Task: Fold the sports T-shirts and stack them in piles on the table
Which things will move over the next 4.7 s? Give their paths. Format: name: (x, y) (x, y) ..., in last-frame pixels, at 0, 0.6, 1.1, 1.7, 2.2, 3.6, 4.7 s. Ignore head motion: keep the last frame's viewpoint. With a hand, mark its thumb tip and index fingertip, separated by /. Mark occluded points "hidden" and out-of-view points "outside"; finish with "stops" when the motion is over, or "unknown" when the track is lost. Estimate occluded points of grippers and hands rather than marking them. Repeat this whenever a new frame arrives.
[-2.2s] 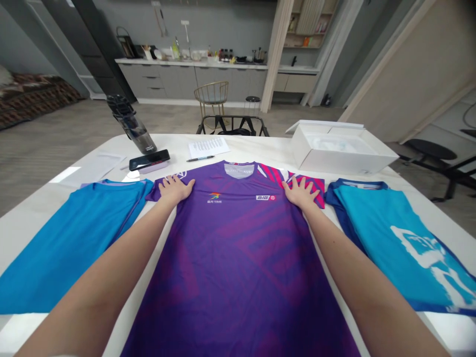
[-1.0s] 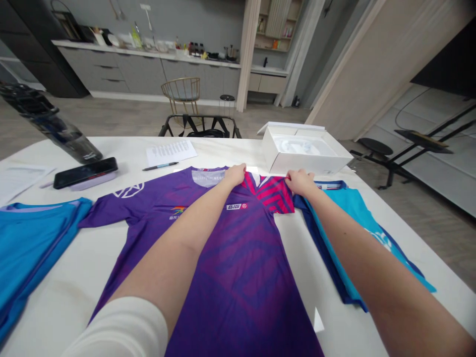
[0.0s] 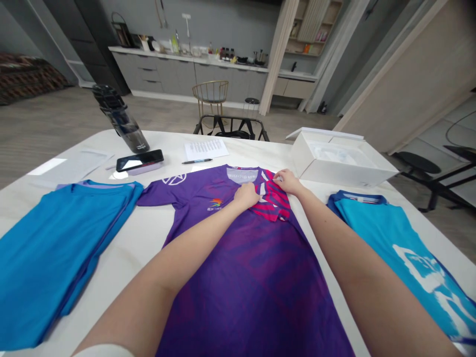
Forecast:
purple sports T-shirt with pink striped sleeve: (242, 258) (235, 257) (233, 267) (223, 256) (220, 271) (226, 263) (221, 258)
left hand: (261, 197)/(256, 191) (231, 181)/(229, 176) (245, 211)/(249, 202) (288, 264)/(292, 259) (288, 270)/(294, 265) (235, 223)/(238, 215) (219, 174)/(218, 173)

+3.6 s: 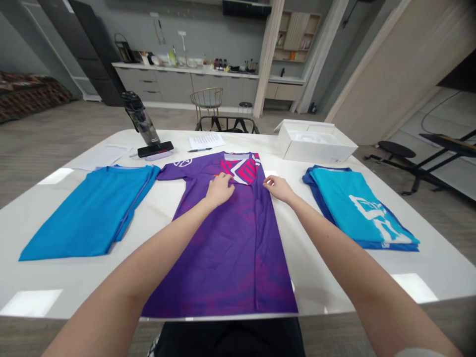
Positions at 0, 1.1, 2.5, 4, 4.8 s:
purple sports T-shirt with pink striped sleeve: (227, 220) (223, 220) (215, 213) (230, 217) (231, 218)
left hand: (232, 185)/(234, 181) (218, 156)/(217, 156) (180, 152)/(179, 156) (222, 147)/(221, 148) (222, 197)/(221, 196)
right hand: (264, 185)/(263, 185) (261, 157)/(258, 155) (203, 155)/(203, 157) (250, 157)/(253, 158) (230, 194)/(228, 194)

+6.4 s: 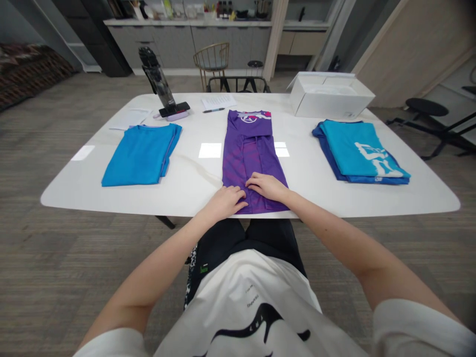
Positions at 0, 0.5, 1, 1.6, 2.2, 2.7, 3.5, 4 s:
purple sports T-shirt with pink striped sleeve: (251, 159) (254, 158) (255, 158) (255, 159) (256, 163) (257, 156) (254, 138) (252, 135)
left hand: (247, 203)/(244, 199) (251, 198)/(249, 199) (257, 215)/(253, 208) (258, 214)/(257, 215) (222, 197)/(234, 204) (239, 183)/(240, 186) (243, 124)/(241, 123) (239, 112)/(240, 110)
right hand: (249, 186)/(246, 187) (255, 186)/(253, 187) (266, 203)/(272, 206) (260, 207)/(264, 210) (289, 198)/(286, 204) (287, 187)/(286, 189) (272, 126)/(273, 130) (266, 114)/(268, 116)

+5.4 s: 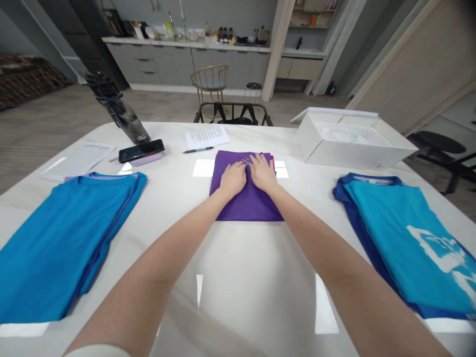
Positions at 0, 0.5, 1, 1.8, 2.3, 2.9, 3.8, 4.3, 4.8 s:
purple sports T-shirt with pink striped sleeve: (247, 186) (247, 191) (246, 202) (250, 258) outside (247, 297) outside hidden outside
left hand: (242, 170)/(246, 165) (238, 190)/(240, 180) (240, 213)/(234, 195) (198, 242)/(208, 239) outside (213, 222)/(206, 207) (272, 229)/(267, 222) unknown
right hand: (252, 165)/(253, 157) (256, 184)/(258, 174) (254, 209)/(259, 193) (283, 244)/(278, 237) outside/(296, 342) (268, 217)/(277, 204) (402, 286)/(414, 285) unknown

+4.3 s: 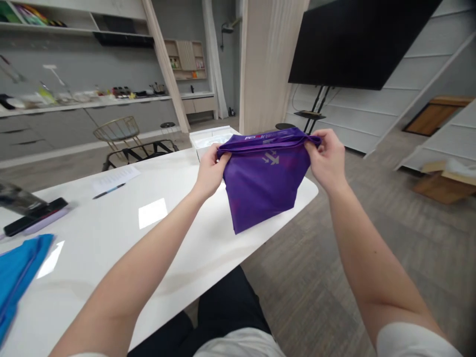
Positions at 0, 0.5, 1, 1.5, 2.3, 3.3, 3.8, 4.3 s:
purple sports T-shirt with pink striped sleeve: (264, 180) (271, 193) (253, 184) (256, 185) (252, 180) hidden hidden (249, 180)
blue sports T-shirt with white lettering and star badge: (15, 278) (15, 278) (15, 278) (15, 278) (15, 278) (9, 306) (3, 301) (108, 237)
left hand: (230, 150)/(231, 151) (243, 169)/(245, 170) (223, 166)/(216, 159) (244, 172)/(241, 168) (231, 204)/(234, 201) outside outside unknown
right hand: (304, 141)/(306, 140) (288, 156)/(289, 155) (251, 157)/(254, 150) (252, 167)/(252, 164) (240, 193)/(239, 189) outside outside/(3, 286) (137, 217)/(140, 220)

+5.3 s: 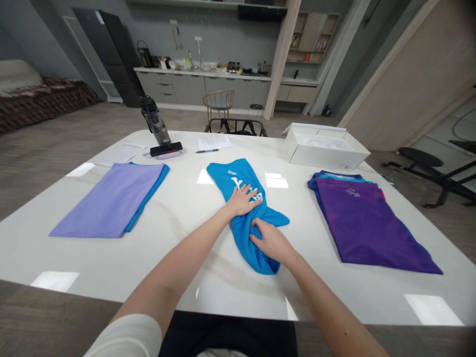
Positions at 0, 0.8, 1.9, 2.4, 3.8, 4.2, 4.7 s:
blue sports T-shirt with white lettering and star badge: (248, 211) (246, 216) (230, 218) (230, 219) (236, 203) (238, 208) (241, 209)
left hand: (261, 200)/(258, 191) (229, 180)/(228, 182) (189, 173)/(188, 170) (217, 189)/(212, 181) (156, 169)/(150, 166) (213, 175)/(214, 177) (226, 167)/(221, 167)
right hand: (252, 234)/(250, 228) (254, 188)/(250, 190) (231, 174)/(231, 171) (227, 183)/(228, 181) (280, 182)/(280, 186) (255, 174)/(251, 172) (244, 170)/(250, 166)

